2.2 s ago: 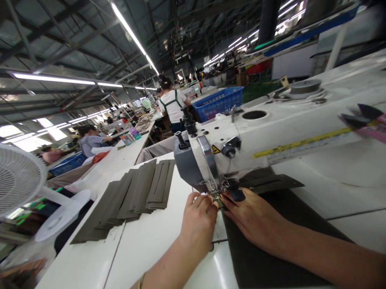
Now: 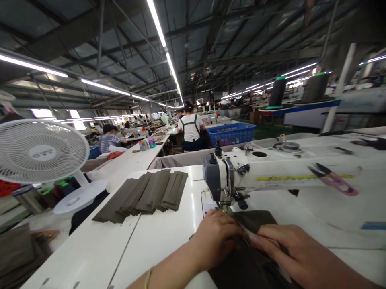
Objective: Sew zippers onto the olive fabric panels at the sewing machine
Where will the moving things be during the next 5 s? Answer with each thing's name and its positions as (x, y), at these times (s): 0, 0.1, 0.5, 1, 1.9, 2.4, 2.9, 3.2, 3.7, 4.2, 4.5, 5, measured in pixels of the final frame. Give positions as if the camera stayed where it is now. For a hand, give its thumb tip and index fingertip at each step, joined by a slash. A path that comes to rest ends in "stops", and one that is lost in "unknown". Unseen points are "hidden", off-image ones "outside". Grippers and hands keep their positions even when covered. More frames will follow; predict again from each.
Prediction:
olive fabric panel with gold zipper: (244, 253) (244, 253) (259, 254) (266, 258) (263, 250) (257, 249) (264, 259) (269, 263) (267, 262) (263, 248) (260, 244) (269, 247)
left hand: (236, 242)/(243, 233) (235, 239)/(241, 234) (231, 215)/(228, 219) (227, 250)/(229, 257) (225, 245)/(234, 232) (223, 245)/(230, 237) (224, 237)/(234, 231) (226, 238)/(236, 231) (226, 237)/(235, 230) (221, 237)/(232, 228) (227, 238)/(236, 234) (230, 256)/(240, 249)
right hand: (251, 236)/(272, 261) (249, 236)/(270, 260) (213, 274)/(212, 272) unknown

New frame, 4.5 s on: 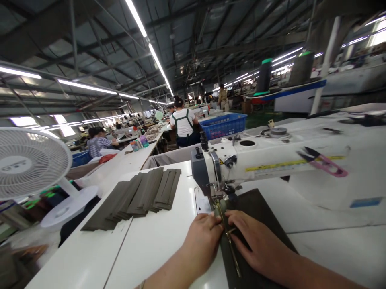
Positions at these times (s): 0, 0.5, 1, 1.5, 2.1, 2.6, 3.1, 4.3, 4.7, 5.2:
olive fabric panel with gold zipper: (253, 237) (261, 239) (252, 232) (252, 226) (243, 214) (240, 212) (240, 211) (245, 204) (245, 208) (246, 203)
left hand: (221, 234)/(229, 229) (223, 254)/(233, 244) (231, 252)/(233, 244) (226, 244)/(232, 238) (213, 227)/(222, 220) (214, 226)/(220, 220) (209, 227)/(219, 223) (217, 232)/(219, 217) (217, 227)/(222, 226) (217, 217)/(221, 218)
right hand: (236, 231)/(225, 225) outside/(231, 263) (241, 261)/(231, 253) (234, 234)/(223, 217) (226, 209)/(217, 206) (223, 201)/(223, 205) unknown

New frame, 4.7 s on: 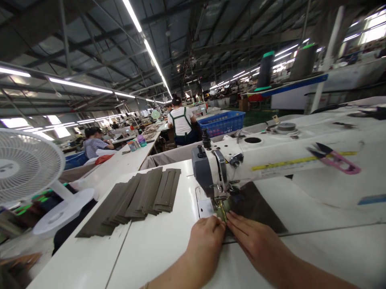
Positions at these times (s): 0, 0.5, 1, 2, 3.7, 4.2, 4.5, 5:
olive fabric panel with gold zipper: (250, 209) (250, 203) (246, 203) (239, 202) (258, 219) (263, 224) (264, 226) (266, 237)
left hand: (221, 229)/(226, 229) (221, 219)/(224, 220) (219, 223)/(226, 225) (220, 214)/(221, 215) (206, 203)/(219, 212) unknown
right hand: (243, 233)/(224, 225) (237, 221)/(222, 215) (244, 225)/(224, 216) (235, 207)/(223, 212) unknown

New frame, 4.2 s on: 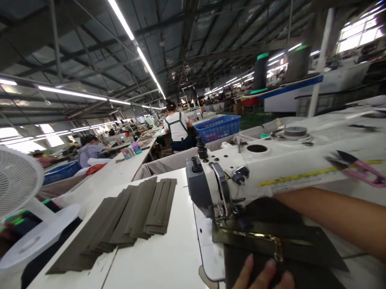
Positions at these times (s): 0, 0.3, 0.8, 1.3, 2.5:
olive fabric panel with gold zipper: (276, 251) (277, 251) (284, 271) (282, 269) (275, 243)

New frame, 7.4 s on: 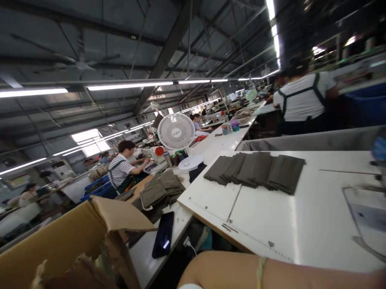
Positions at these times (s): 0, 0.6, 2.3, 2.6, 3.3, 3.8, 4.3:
olive slotted zipper facing strip: (289, 174) (289, 174) (287, 161) (340, 229) (358, 254) (368, 256) outside

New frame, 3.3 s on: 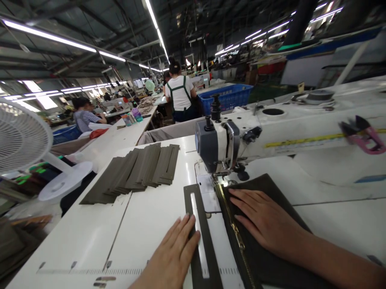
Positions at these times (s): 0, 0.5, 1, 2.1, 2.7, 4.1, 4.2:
olive fabric panel with gold zipper: (268, 233) (273, 239) (271, 240) (269, 220) (270, 223) (263, 214) (264, 216)
olive slotted zipper facing strip: (200, 234) (203, 234) (236, 238) (232, 212) (234, 224) (234, 218) (233, 219)
left hand: (202, 280)/(202, 235) (186, 207)/(197, 201) (225, 220)/(229, 211) (218, 214)/(228, 204) (225, 215)/(227, 208) (222, 194)/(225, 189) (222, 195)/(225, 188)
right hand: (239, 215)/(227, 199) (241, 219)/(228, 200) (248, 227)/(227, 204) (237, 221)/(228, 196) (242, 225)/(222, 204) (241, 204)/(224, 186) (240, 203)/(224, 186)

